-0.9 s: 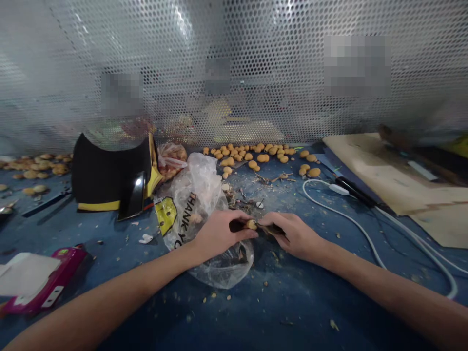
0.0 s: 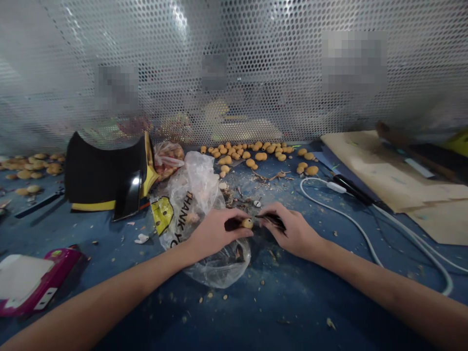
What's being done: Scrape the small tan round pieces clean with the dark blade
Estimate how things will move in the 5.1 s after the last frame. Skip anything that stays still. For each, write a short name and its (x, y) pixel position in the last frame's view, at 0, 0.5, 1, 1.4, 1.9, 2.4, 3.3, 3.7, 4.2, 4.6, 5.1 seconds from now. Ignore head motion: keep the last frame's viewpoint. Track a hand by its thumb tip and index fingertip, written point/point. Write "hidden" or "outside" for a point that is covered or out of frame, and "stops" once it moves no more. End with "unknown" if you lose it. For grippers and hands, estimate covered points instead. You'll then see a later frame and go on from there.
flat dark blade with a tan back: (269, 220) (260, 212) (262, 216) (254, 215) (254, 210) (255, 205) (257, 212) (252, 214) (246, 226) (252, 230) (251, 231)
left hand: (253, 233)/(253, 222) (251, 229)/(249, 216) (251, 231)/(247, 219) (251, 231)/(248, 219) (251, 230)/(248, 219) (251, 227)/(246, 223) (251, 230)/(249, 226) (250, 230)/(251, 220) (243, 229)/(242, 227) (242, 228)/(248, 222) (244, 230)/(248, 227)
right hand: (265, 221)/(261, 215) (261, 221)/(255, 202) (263, 221)/(248, 203) (261, 234)/(255, 230) (258, 223)/(254, 226) (265, 211)/(261, 216) (257, 231)/(263, 231) (264, 222)/(251, 211) (263, 230)/(243, 219) (269, 227)/(246, 217) (269, 229)/(244, 219)

